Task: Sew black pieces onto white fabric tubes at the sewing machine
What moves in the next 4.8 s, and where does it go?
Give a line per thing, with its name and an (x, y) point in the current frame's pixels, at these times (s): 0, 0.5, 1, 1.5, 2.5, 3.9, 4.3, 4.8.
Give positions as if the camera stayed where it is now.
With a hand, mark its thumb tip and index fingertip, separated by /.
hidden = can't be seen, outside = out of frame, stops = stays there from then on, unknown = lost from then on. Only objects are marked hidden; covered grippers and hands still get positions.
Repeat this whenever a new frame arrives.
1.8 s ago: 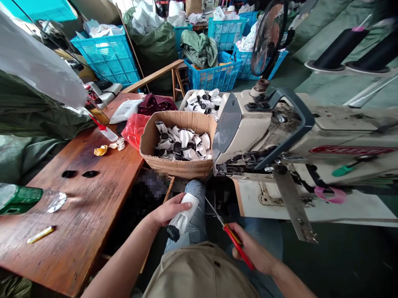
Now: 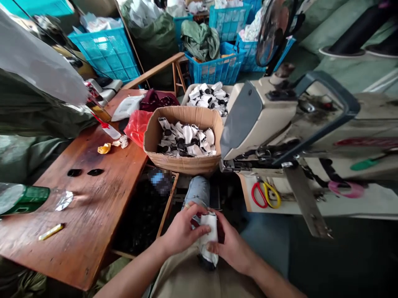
white fabric tube: (209, 238) (208, 252) (195, 232) (168, 251) (173, 234) (225, 249) (218, 246) (218, 248)
small black piece: hidden hidden hidden hidden (177, 222) (231, 234) (218, 221) (221, 231)
left hand: (211, 228)/(209, 215) (214, 243)/(208, 234) (195, 245)/(196, 240) (170, 250)/(173, 247) (170, 245)/(171, 248) (227, 242)/(226, 243) (219, 236)/(222, 238) (222, 243)/(218, 243)
right hand: (207, 240)/(207, 210) (213, 228)/(211, 231) (200, 234)/(202, 247) (164, 222)/(172, 224) (186, 220)/(181, 226) (238, 231)/(232, 234) (221, 227)/(215, 228) (223, 238)/(225, 232)

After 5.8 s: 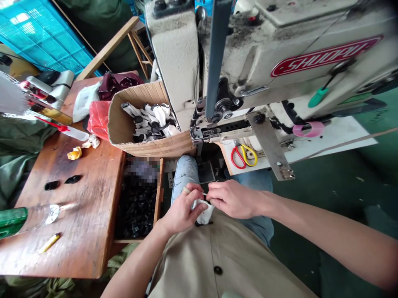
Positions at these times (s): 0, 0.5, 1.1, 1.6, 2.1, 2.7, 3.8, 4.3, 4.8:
white fabric tube: (204, 213) (204, 215) (213, 250) (210, 244) (209, 235) (196, 209) (175, 140) (188, 146) (184, 145)
small black piece: (204, 198) (209, 198) (213, 221) (210, 213) (208, 203) hidden hidden hidden hidden
left hand: (205, 204)/(204, 203) (211, 208)/(208, 203) (214, 237)/(204, 225) (212, 234)/(205, 224) (207, 212)/(205, 215) (196, 184)/(195, 191) unknown
right hand: (211, 202)/(211, 206) (215, 202)/(215, 206) (218, 233)/(231, 229) (213, 226)/(225, 222) (209, 211)/(215, 214) (200, 186)/(204, 194) (193, 138)/(190, 146) (194, 139)/(192, 149) (196, 136)/(197, 152)

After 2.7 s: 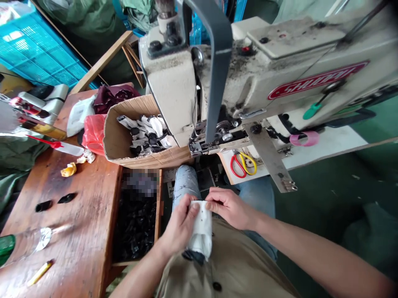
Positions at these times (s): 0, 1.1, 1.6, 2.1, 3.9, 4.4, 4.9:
white fabric tube: (200, 230) (174, 155) (187, 161) (184, 160) (177, 159) (186, 159) (181, 160)
right hand: (203, 204)/(207, 211) (193, 152)/(190, 160) (194, 153)/(192, 163) (195, 150)/(198, 166) (197, 152)/(192, 160) (195, 153)/(192, 160) (195, 147)/(194, 161)

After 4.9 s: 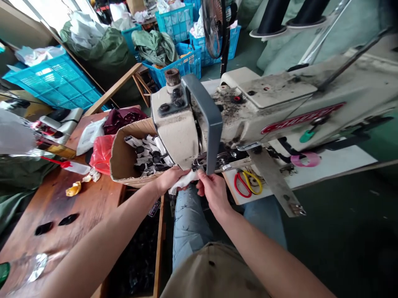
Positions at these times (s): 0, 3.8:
red and yellow scissors: (247, 181) (231, 234)
white fabric tube: (184, 181) (169, 233)
left hand: (192, 168)/(189, 184) (170, 219)/(181, 218)
right hand: (198, 169)/(197, 182) (235, 237)/(229, 225)

